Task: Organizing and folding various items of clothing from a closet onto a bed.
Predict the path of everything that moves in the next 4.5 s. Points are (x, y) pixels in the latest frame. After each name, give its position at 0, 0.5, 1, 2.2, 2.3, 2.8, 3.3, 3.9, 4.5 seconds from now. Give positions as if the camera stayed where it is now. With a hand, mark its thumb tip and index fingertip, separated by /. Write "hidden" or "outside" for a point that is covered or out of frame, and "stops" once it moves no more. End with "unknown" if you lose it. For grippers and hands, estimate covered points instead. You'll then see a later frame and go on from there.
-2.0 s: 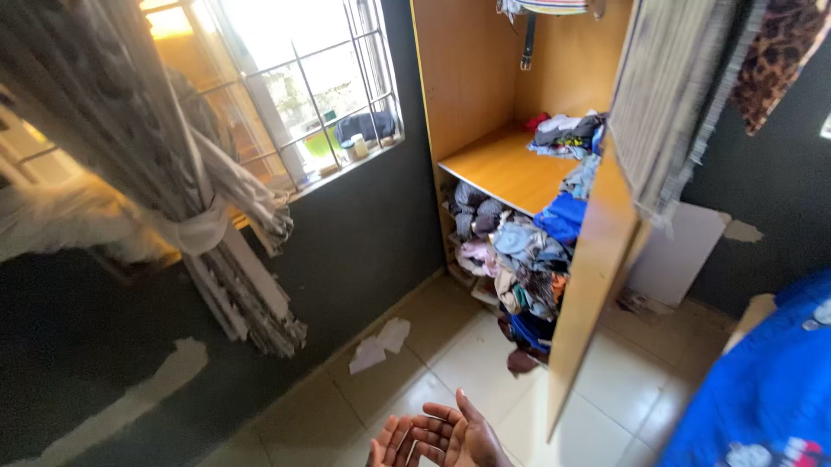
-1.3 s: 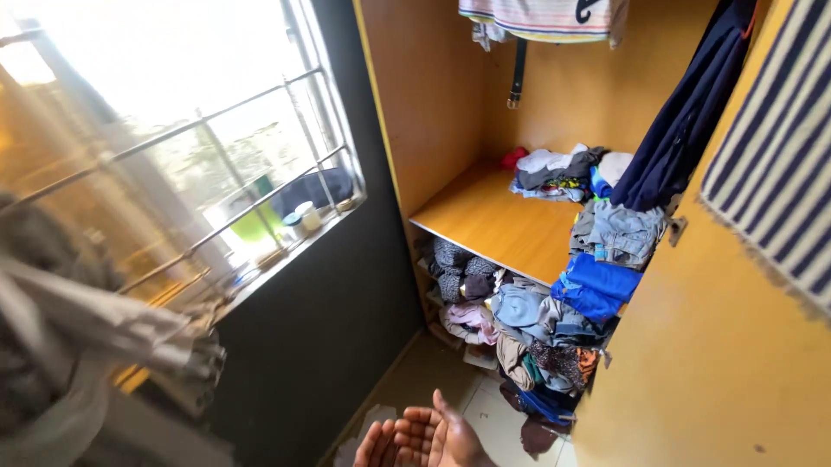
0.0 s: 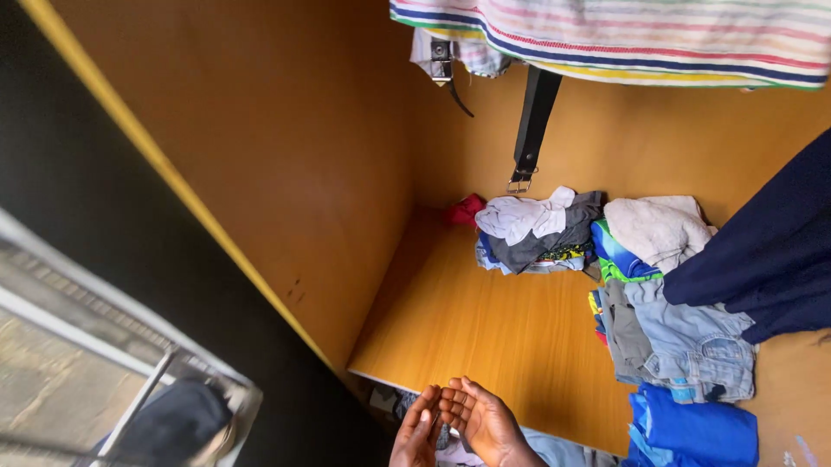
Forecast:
dark grey and white clothes bundle: (535, 227) (535, 227) (535, 227) (529, 229) (527, 240) (507, 329) (487, 322) (459, 332) (410, 321)
green speckled black garment: (565, 253) (565, 253) (565, 253) (565, 253) (565, 253) (565, 253) (565, 253) (546, 253) (476, 321)
left hand: (423, 413)/(430, 391) (462, 302)/(470, 290) (458, 291)/(468, 282) (453, 307)/(460, 301) (455, 307)/(461, 302) (457, 331)/(458, 321) (467, 326)/(456, 318) (436, 338)/(428, 327) (439, 327)/(447, 324)
right hand: (469, 380)/(454, 385) (463, 295)/(462, 283) (471, 284)/(477, 278) (509, 260)/(503, 251) (506, 281)/(503, 268) (493, 358)/(494, 344) (477, 355)/(472, 339) (515, 278)/(519, 271) (452, 366)/(454, 347)

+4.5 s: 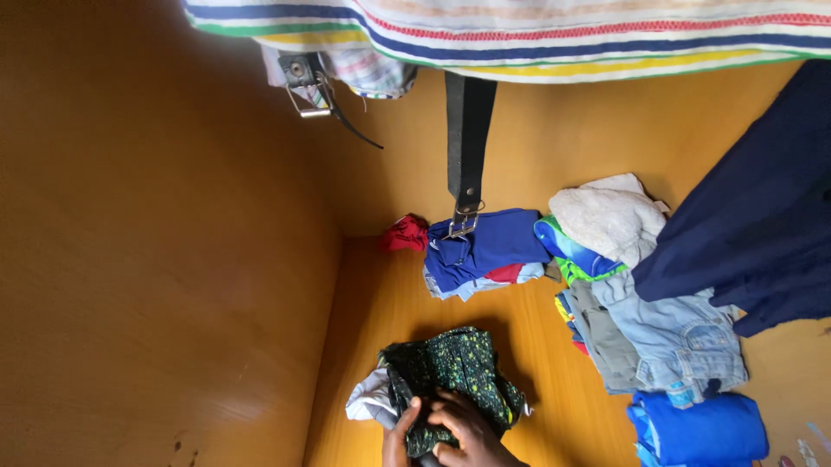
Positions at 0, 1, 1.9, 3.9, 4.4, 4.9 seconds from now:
dark grey and white clothes bundle: (374, 396) (515, 415) outside hidden hidden hidden
left hand: (412, 402)/(420, 390) (475, 420)/(446, 386) outside unknown

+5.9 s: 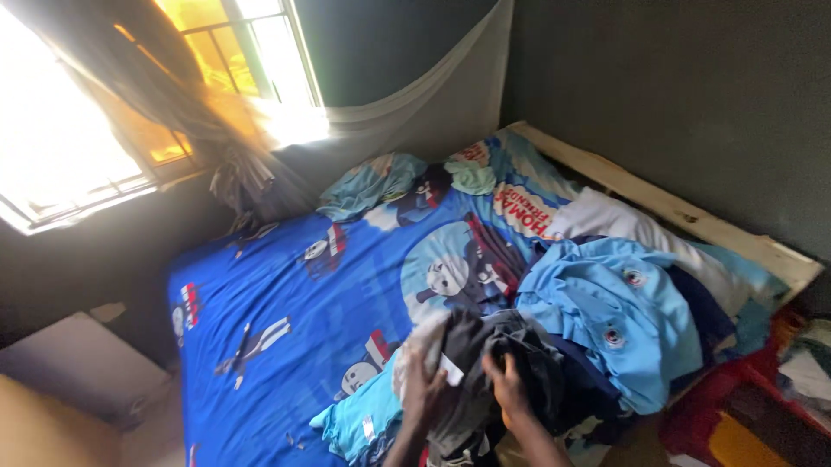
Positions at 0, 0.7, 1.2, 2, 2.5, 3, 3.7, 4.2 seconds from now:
left hand: (447, 373)/(417, 347) (448, 373)/(438, 354) (354, 421)/(363, 398) outside unknown
right hand: (487, 357)/(502, 350) (479, 357)/(470, 350) (447, 364)/(419, 374) outside outside outside unknown

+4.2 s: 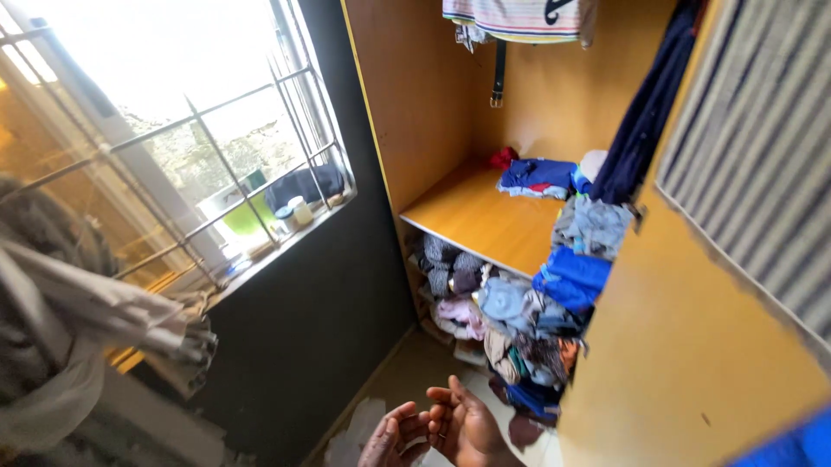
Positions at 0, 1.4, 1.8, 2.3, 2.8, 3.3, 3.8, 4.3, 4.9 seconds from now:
bright blue folded garment: (573, 279) (573, 279) (573, 279) (574, 264) (505, 223) (494, 205) (497, 198) (481, 185) (469, 191)
grey and light denim shorts stack: (593, 226) (593, 226) (593, 226) (593, 226) (593, 226) (585, 224) (558, 216) (540, 199) (536, 201)
multicolored shorts and denim bundle: hidden (557, 218) (557, 218) (557, 218) (557, 218) (557, 218) (555, 266) (509, 245) (506, 242)
left hand: (389, 421)/(411, 408) (441, 191)/(452, 196) (481, 186)/(491, 194) (513, 202)/(520, 212) (505, 213)/(508, 224) (488, 200)/(492, 208) (491, 196)/(499, 204) (466, 185)/(479, 192) (493, 216)/(494, 223)
right hand: (456, 377)/(434, 394) (473, 195)/(466, 198) (515, 219)/(522, 224) (542, 252)/(560, 237) (503, 230)/(507, 223) (560, 227)/(563, 211) (525, 225)/(532, 211) (514, 201)/(523, 197) (517, 206)/(525, 205)

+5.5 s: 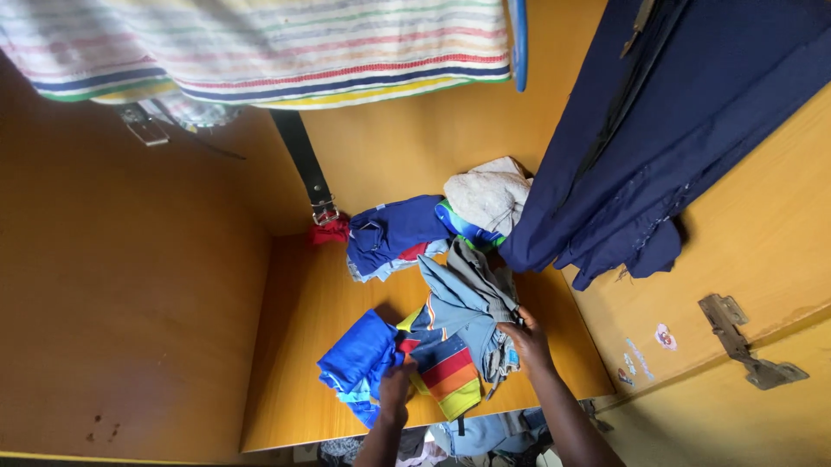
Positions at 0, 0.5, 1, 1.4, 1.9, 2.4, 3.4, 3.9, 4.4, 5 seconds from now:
grey and light denim shorts stack: (483, 296) (473, 301) (476, 302) (496, 305) (522, 306) (520, 304) (546, 311) stops
multicolored shorts and denim bundle: (444, 353) (450, 347) (438, 341) (432, 335) (422, 334) (435, 330) (482, 333) (486, 341) (480, 369) outside
left hand: (412, 362)/(411, 365) (434, 322)/(453, 328) (409, 335)/(430, 332) (428, 347)/(425, 336) (416, 351)/(414, 334) (434, 347)/(428, 326) (481, 337)/(454, 316) (476, 338)/(478, 332) (486, 416)/(484, 395) (407, 464)/(426, 458)
right hand: (501, 324)/(502, 305) (487, 339)/(497, 317) (492, 333)/(497, 314) (521, 317)/(521, 309) (553, 313)/(595, 319) (528, 320)/(574, 304) (486, 345)/(477, 342) (498, 342)/(485, 334) (493, 377)/(487, 361) outside

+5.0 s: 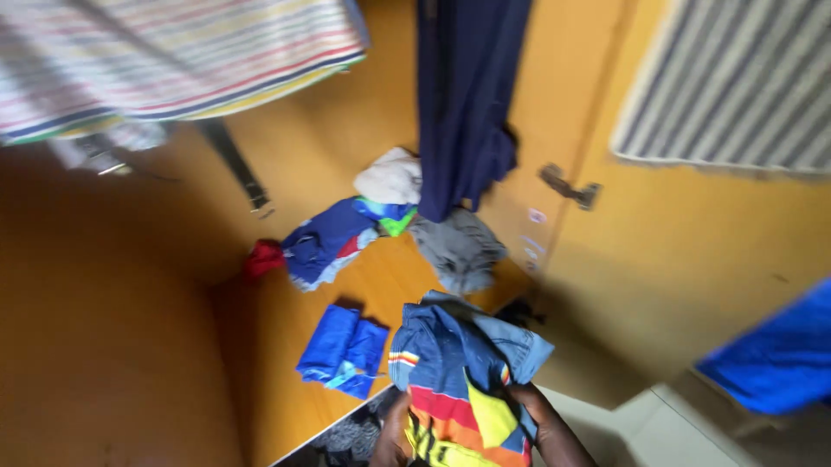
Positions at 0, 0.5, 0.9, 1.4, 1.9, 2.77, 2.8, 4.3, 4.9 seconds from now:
multicolored shorts and denim bundle: (465, 383) (667, 411) outside outside outside outside outside outside outside
left hand: (410, 384)/(424, 379) (623, 386)/(620, 372) outside outside outside outside outside outside outside
right hand: (505, 392)/(493, 366) (733, 421)/(712, 403) outside outside outside outside outside outside outside

